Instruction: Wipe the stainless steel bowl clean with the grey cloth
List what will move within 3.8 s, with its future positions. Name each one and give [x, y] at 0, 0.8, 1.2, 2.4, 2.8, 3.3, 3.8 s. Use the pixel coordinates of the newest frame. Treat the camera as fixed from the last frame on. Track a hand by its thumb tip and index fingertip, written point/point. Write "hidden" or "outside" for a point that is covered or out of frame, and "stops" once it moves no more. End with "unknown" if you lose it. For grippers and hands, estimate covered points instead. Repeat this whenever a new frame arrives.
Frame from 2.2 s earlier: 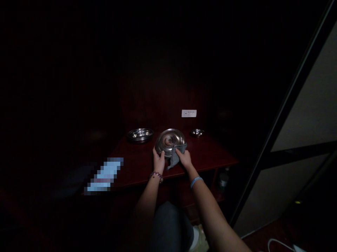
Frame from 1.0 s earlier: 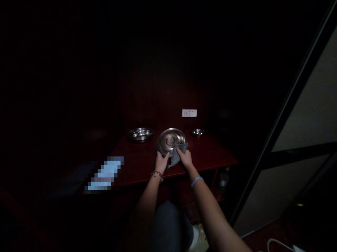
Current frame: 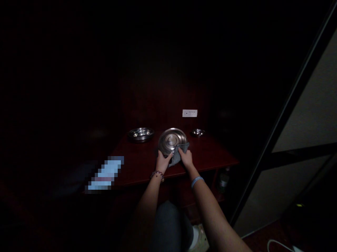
left hand: [173, 153]/[165, 147] [163, 150]/[161, 148] [173, 154]/[168, 155] [172, 154]/[169, 154] [170, 154]/[167, 153] [165, 150]/[163, 148] [168, 153]/[163, 147]

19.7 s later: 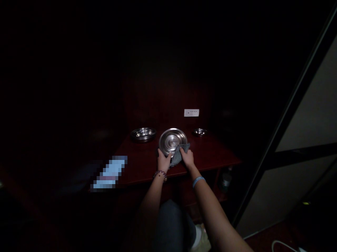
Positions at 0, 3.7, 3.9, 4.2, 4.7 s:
left hand: [171, 153]/[163, 147] [164, 147]/[163, 145] [170, 149]/[165, 145] [173, 152]/[165, 146] [163, 147]/[163, 146]

